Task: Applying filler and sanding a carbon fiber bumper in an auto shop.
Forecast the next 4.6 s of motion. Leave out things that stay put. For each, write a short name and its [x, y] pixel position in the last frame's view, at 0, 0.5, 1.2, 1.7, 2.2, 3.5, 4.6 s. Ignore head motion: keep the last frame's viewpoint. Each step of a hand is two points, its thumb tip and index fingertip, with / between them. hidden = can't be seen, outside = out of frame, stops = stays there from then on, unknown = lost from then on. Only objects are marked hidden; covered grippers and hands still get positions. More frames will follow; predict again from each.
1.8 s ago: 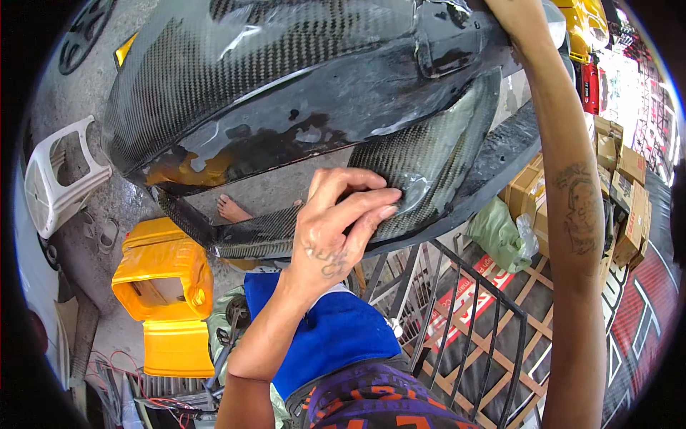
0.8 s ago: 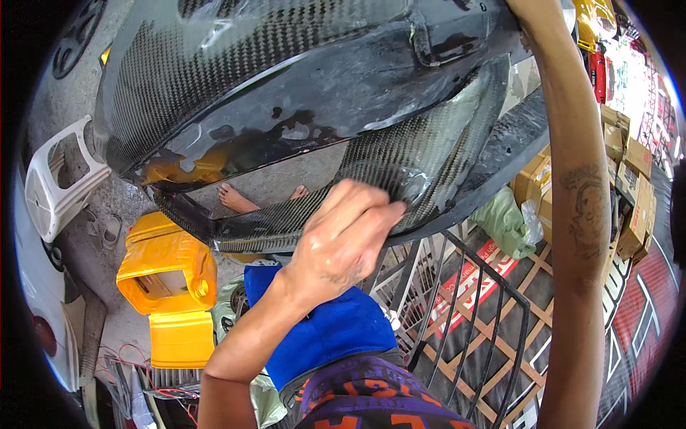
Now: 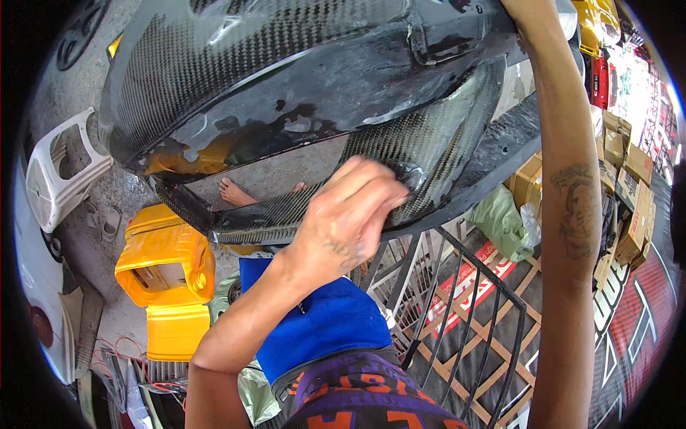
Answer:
small dark piece of sandpaper: [407, 191] [408, 187] [395, 200] [377, 171] [409, 190] [412, 171] [409, 175]
left hand: [388, 200]/[398, 194] [389, 193]/[397, 186] [394, 193]/[401, 187] [373, 174]/[373, 167] [393, 191]/[401, 181] [393, 188]/[398, 186] [391, 186]/[396, 183]

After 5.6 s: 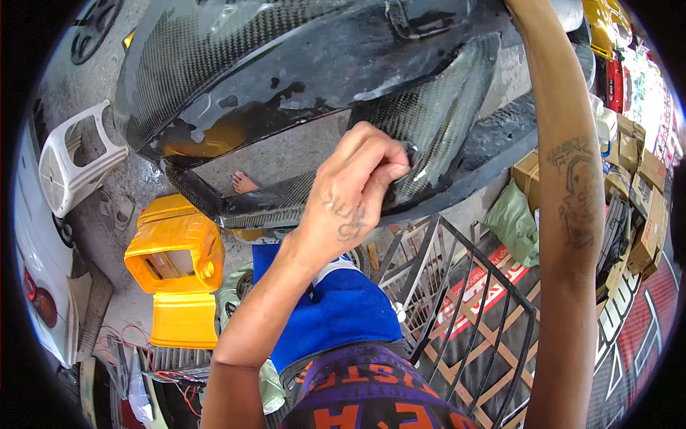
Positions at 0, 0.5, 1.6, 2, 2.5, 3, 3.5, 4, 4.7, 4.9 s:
small dark piece of sandpaper: [408, 159] [403, 174] [406, 162] [400, 170] [403, 162] [383, 164] [407, 163] [409, 159] [397, 164] [413, 154]

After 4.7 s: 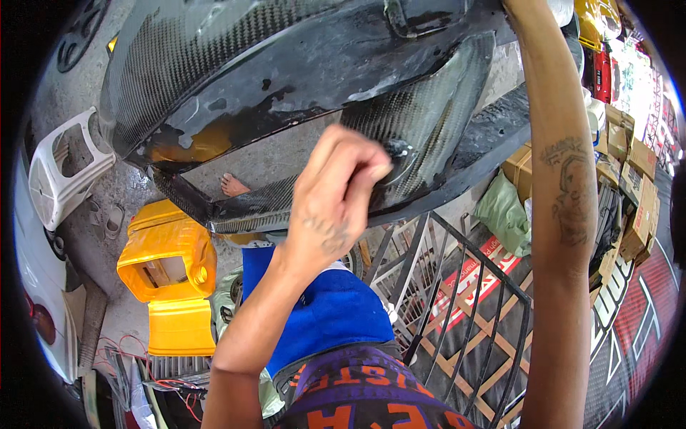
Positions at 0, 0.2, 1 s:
small dark piece of sandpaper: [391, 162] [407, 151] [395, 163]
left hand: [376, 158]/[379, 156] [389, 163]/[392, 158] [384, 165]/[383, 162]

